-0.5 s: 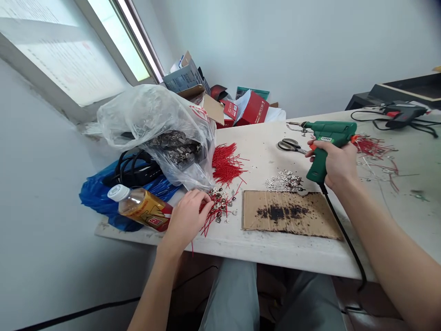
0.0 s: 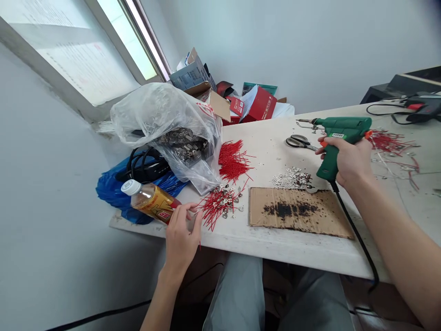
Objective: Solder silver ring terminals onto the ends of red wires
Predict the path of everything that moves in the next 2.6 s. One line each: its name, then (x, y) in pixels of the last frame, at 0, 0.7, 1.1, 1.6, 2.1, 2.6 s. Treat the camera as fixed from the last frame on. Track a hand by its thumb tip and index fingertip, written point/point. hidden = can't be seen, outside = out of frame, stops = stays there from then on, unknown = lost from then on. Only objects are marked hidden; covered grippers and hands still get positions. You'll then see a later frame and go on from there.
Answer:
single red wire: (200, 243) (208, 232) (202, 228) (200, 225) (200, 225) (202, 217)
left hand: (200, 213)/(198, 207) (209, 238)/(206, 226) (201, 229)/(201, 231) (200, 230)/(200, 230) (195, 226)/(197, 228) (201, 212)/(203, 213)

